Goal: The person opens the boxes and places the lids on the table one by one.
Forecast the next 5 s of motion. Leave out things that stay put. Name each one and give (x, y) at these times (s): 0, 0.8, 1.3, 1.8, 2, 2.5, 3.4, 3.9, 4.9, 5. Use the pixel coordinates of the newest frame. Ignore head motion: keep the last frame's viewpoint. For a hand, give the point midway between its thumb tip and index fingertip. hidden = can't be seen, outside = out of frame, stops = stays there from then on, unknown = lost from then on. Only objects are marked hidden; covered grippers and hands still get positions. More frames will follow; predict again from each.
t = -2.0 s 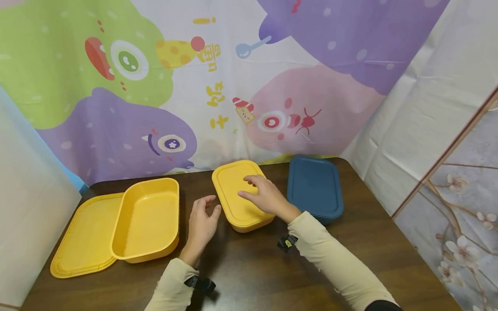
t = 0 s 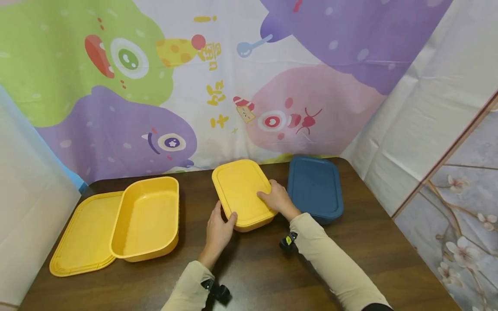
small yellow lid: (243, 193) (240, 191) (243, 196) (247, 200) (249, 201) (251, 203) stops
small yellow box: (244, 201) (242, 200) (244, 204) (248, 207) (249, 208) stops
left hand: (226, 204) (220, 202) (219, 206) (222, 209) (224, 209) (226, 211) (227, 210) (226, 210) (236, 210) (240, 211)
right hand: (261, 183) (260, 186) (262, 194) (266, 199) (268, 200) (270, 202) (272, 205) (272, 212) (270, 221) (269, 222)

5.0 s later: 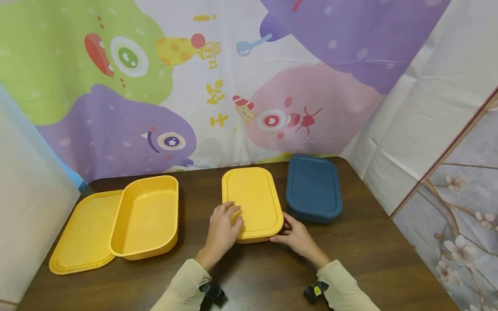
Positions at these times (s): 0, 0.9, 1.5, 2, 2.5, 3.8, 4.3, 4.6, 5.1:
small yellow lid: (251, 202) (251, 201) (251, 201) (251, 201) (251, 201) (253, 198) (252, 195) (252, 194) (250, 190)
left hand: (239, 210) (268, 228) (269, 230) (267, 230) (267, 230) (269, 226) (268, 223) (267, 222) (263, 215)

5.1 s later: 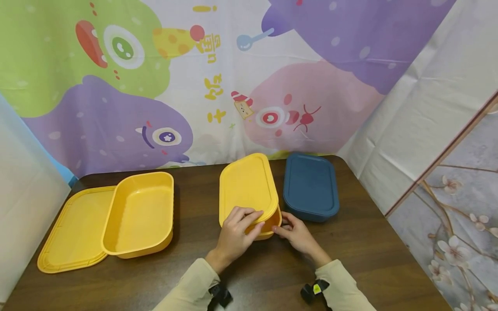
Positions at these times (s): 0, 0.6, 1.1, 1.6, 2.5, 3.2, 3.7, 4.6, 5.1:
small yellow lid: (248, 188) (241, 183) (237, 181) (230, 179) (213, 191) (208, 192) stops
left hand: (261, 214) (248, 205) (241, 202) (229, 199) (207, 197) (197, 196) (194, 197) (194, 200) (194, 202)

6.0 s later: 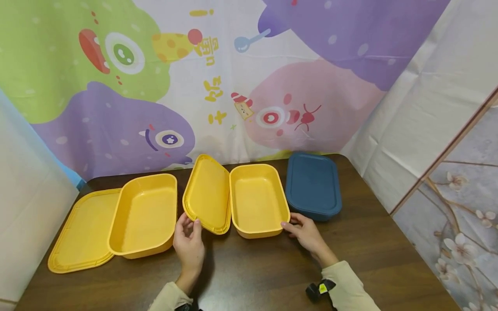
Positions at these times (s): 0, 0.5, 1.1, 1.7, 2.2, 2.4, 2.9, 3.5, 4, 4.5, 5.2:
small yellow lid: (208, 194) (208, 196) (207, 200) (206, 203) stops
left hand: (193, 212) (196, 217) (197, 224) (197, 229) (197, 231) (197, 233) (195, 234) (194, 237) (194, 237) (194, 235) (219, 215)

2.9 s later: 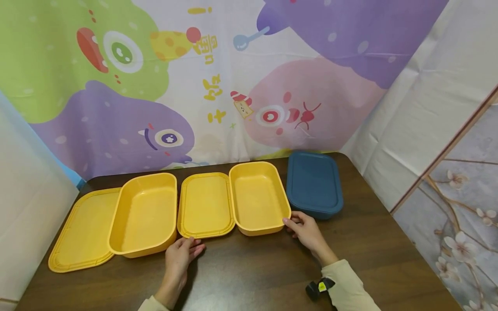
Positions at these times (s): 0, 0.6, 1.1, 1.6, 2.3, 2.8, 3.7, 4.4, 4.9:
left hand: (195, 234) (194, 236) (194, 236) (194, 234) (219, 214) (227, 207) (231, 208) (236, 202) (251, 197)
right hand: (281, 213) (280, 212) (279, 211) (278, 211) (278, 212) (279, 212) (284, 211) (298, 198) (304, 194)

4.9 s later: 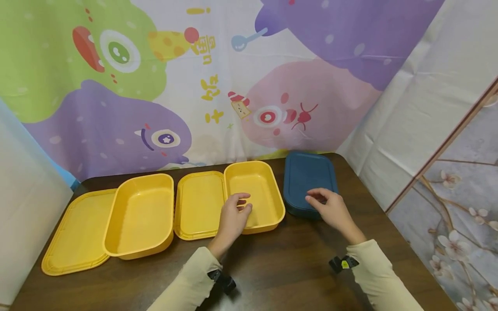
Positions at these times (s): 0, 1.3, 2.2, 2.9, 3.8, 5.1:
blue lidded box: (310, 184) (310, 184) (312, 184) (315, 188) (315, 189) (312, 194)
left hand: (248, 198) (288, 196) (295, 201) (295, 207) (292, 215) (291, 215)
right hand: (302, 194) (299, 198) (301, 207) (306, 212) (305, 213) (305, 222)

